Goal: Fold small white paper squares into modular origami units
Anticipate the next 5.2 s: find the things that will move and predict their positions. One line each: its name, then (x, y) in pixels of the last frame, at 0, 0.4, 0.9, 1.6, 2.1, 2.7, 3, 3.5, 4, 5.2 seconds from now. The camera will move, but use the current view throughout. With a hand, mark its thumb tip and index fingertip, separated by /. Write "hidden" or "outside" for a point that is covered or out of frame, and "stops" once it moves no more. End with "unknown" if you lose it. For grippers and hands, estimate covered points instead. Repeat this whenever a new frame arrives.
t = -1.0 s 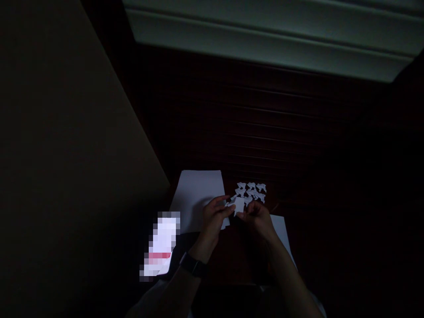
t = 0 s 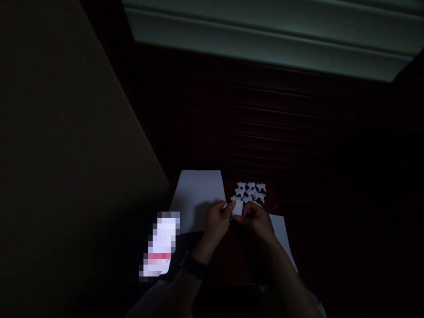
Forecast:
left hand: (235, 203)/(233, 212) (238, 203)/(238, 207) (237, 205)/(233, 214) (236, 207)/(234, 200) (231, 203)/(228, 196) (233, 205)/(234, 202) (234, 205)/(234, 201) (235, 204)/(234, 199) (235, 204)/(237, 201) (240, 209)/(241, 207)
right hand: (238, 218)/(247, 216) (240, 214)/(251, 214) (253, 204)/(258, 206) (249, 204)/(252, 200) (250, 211)/(252, 198) (242, 223)/(239, 210) (240, 223)/(237, 212) (241, 210)/(239, 208) (244, 207)/(243, 207) (249, 208)/(249, 208)

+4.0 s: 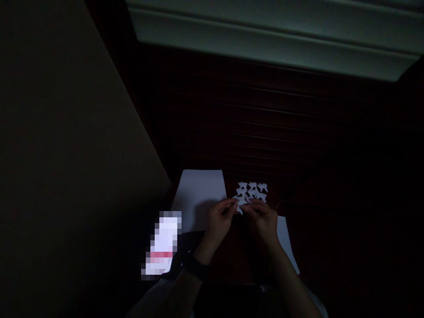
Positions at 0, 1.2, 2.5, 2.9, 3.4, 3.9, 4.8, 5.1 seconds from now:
small white folded origami paper: (240, 205) (243, 206) (247, 212) (245, 209) (243, 207) (244, 207) (239, 213) (240, 214)
left hand: (237, 204)/(238, 201) (241, 209)/(243, 207) (240, 211)/(243, 207) (241, 210)/(241, 198) (238, 207)/(240, 205) (242, 210)/(243, 206) (239, 208)/(240, 201) (240, 210)/(241, 209)
right hand: (246, 207)/(245, 207) (251, 208)/(250, 208) (248, 219)/(249, 207) (245, 219)/(250, 211) (246, 214)/(248, 212) (251, 209)/(249, 211) (247, 210)/(246, 214) (246, 210)/(244, 213)

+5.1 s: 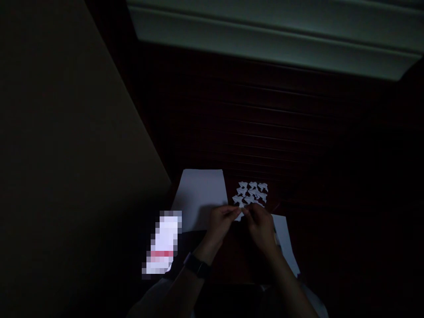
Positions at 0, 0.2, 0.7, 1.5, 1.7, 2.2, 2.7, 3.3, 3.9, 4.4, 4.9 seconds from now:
left hand: (241, 210)/(242, 209) (242, 211)/(242, 210) (244, 216)/(240, 210) (242, 212)/(238, 203) (243, 214)/(239, 203) (239, 210)/(234, 202) (240, 211)/(236, 204) (244, 213)/(239, 197) (243, 213)/(238, 202) (243, 215)/(237, 206) (246, 218)/(239, 207)
right hand: (247, 210)/(245, 213) (248, 210)/(246, 213) (248, 210)/(246, 213) (246, 208)/(246, 202) (247, 209)/(248, 203) (250, 209)/(250, 201) (247, 209)/(249, 202) (248, 208)/(250, 203) (248, 211)/(250, 203) (247, 213)/(250, 204) (249, 210)/(256, 202)

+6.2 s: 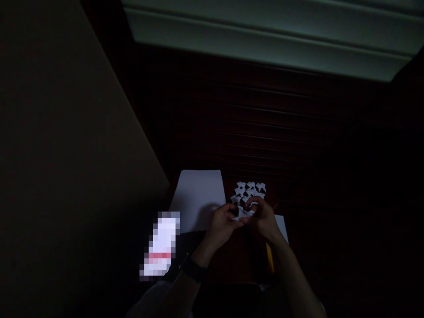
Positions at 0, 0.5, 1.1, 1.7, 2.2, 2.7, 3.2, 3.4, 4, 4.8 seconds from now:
small white folded origami paper: (243, 213) (246, 219) (237, 248) (237, 244) (239, 234) (239, 224) (239, 222) stops
left hand: (245, 223)/(238, 209) (245, 230)/(241, 216) (239, 263)/(236, 241) (241, 249)/(236, 243) (242, 236)/(239, 233) (242, 230)/(239, 221) (239, 228)/(237, 214) (237, 222)/(235, 211) (239, 219)/(237, 209) (239, 218)/(238, 220)
right hand: (244, 218)/(249, 205) (245, 225)/(247, 210) (247, 243)/(243, 240) (246, 240)/(245, 241) (243, 228)/(244, 231) (246, 222)/(245, 224) (246, 226)/(248, 224) (248, 221)/(250, 221) (246, 220)/(250, 223) (242, 224)/(247, 226)

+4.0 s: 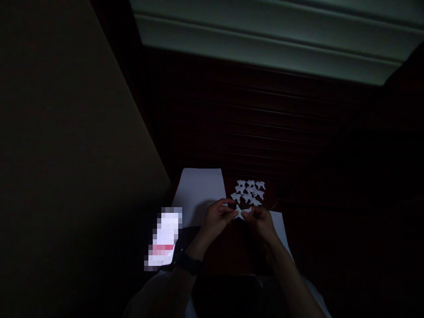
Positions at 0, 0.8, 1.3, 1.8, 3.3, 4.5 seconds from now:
left hand: (239, 213)/(237, 203) (238, 212)/(238, 214) (237, 212)/(236, 217) (237, 211)/(236, 202) (234, 206)/(238, 207) (236, 209)/(237, 215)
right hand: (245, 214)/(249, 217) (241, 218)/(246, 219) (240, 217)/(244, 216) (244, 210)/(246, 202) (246, 213)/(242, 212) (239, 221)/(234, 221)

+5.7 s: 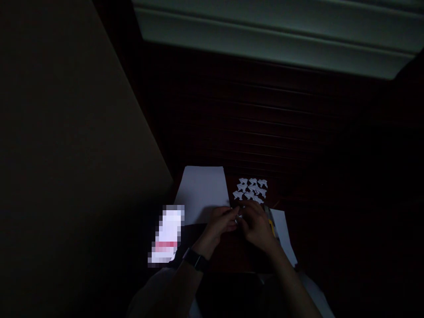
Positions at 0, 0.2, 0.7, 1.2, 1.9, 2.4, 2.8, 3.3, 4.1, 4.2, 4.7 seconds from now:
left hand: (239, 209)/(239, 213) (239, 209)/(239, 207) (241, 210)/(242, 212) (242, 210)/(243, 212) (239, 207)/(239, 210) (240, 209)/(239, 211) (239, 209)/(239, 211) (238, 208)/(237, 210) (235, 204)/(236, 205) (234, 203)/(235, 204) (237, 206)/(238, 208)
right hand: (244, 219)/(239, 215) (243, 218)/(240, 214) (243, 216)/(242, 218) (243, 219)/(244, 220) (245, 213)/(243, 214) (244, 213)/(244, 218) (245, 215)/(243, 218) (243, 214)/(240, 214) (251, 206)/(252, 204) (249, 208)/(251, 202) (243, 214)/(242, 207)

